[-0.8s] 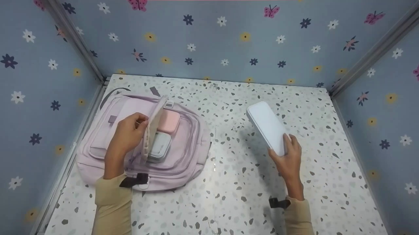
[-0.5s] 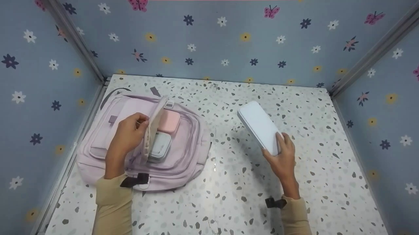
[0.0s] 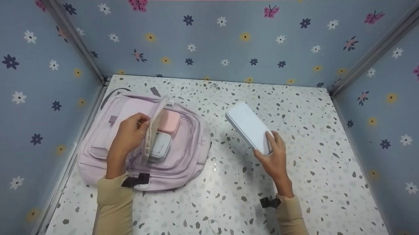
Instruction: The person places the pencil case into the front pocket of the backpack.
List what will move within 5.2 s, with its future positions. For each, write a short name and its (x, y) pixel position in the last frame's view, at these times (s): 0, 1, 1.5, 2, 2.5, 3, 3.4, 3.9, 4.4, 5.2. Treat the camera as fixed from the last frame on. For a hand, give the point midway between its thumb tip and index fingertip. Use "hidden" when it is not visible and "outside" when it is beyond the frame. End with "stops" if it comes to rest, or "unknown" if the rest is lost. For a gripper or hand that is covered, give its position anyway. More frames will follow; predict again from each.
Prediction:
pale blue pencil case: (250, 128) (221, 131) (208, 134) (191, 140) (184, 138) (180, 136) (177, 134) (176, 133) (178, 133) (182, 134)
left hand: (145, 119) (146, 118) (146, 119) (147, 118) (148, 119) (152, 118) (156, 118) (161, 120) stops
right hand: (255, 138) (230, 139) (217, 141) (202, 145) (194, 142) (190, 139) (185, 137) (178, 134) (177, 133) (193, 137)

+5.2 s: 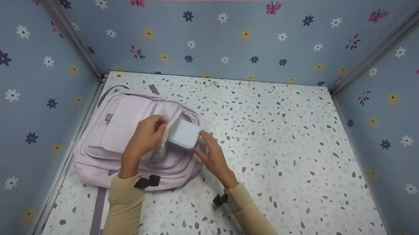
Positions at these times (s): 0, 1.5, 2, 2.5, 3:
pale blue pencil case: (181, 133) (172, 130) hidden hidden hidden
left hand: (162, 122) (161, 119) (166, 123) (173, 130) (174, 133)
right hand: (192, 137) (176, 139) (177, 138) (191, 136) (202, 134)

